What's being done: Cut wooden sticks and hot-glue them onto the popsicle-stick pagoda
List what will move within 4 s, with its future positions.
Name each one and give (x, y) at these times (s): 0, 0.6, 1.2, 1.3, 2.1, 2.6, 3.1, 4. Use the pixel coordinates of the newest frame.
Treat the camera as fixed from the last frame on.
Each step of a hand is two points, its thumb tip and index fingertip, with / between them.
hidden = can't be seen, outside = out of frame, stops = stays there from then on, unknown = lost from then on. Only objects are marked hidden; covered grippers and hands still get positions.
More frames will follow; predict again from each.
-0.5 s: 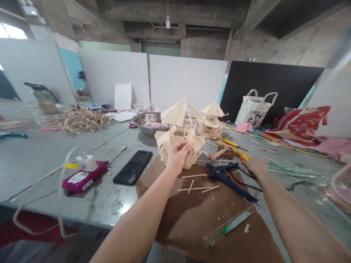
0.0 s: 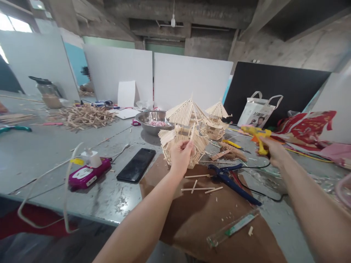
yellow hot glue gun: (259, 135) (226, 115) (216, 118) (217, 118) (216, 117) (218, 114) (218, 111) (218, 115)
right hand: (256, 140)/(258, 143) (217, 127)/(218, 128) (208, 129)/(211, 131) (208, 129)/(211, 130) (207, 127)/(210, 130) (207, 124)/(212, 128) (207, 119)/(212, 123) (208, 125)/(213, 128)

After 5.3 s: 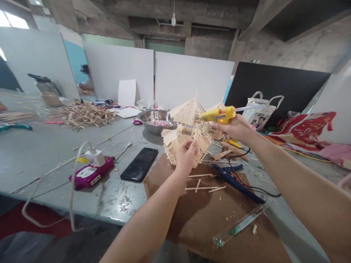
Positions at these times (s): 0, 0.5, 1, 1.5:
yellow hot glue gun: (222, 115) (252, 140) (249, 157) (249, 159)
short thin wooden stick: (195, 134) (194, 126) (196, 121) (196, 119)
left hand: (197, 141)/(197, 147) (196, 134)/(196, 140) (197, 126)/(196, 131) (196, 125)/(195, 129)
right hand: (212, 126)/(217, 128) (242, 145)/(242, 150) (243, 162)/(240, 167) (242, 164)/(240, 168)

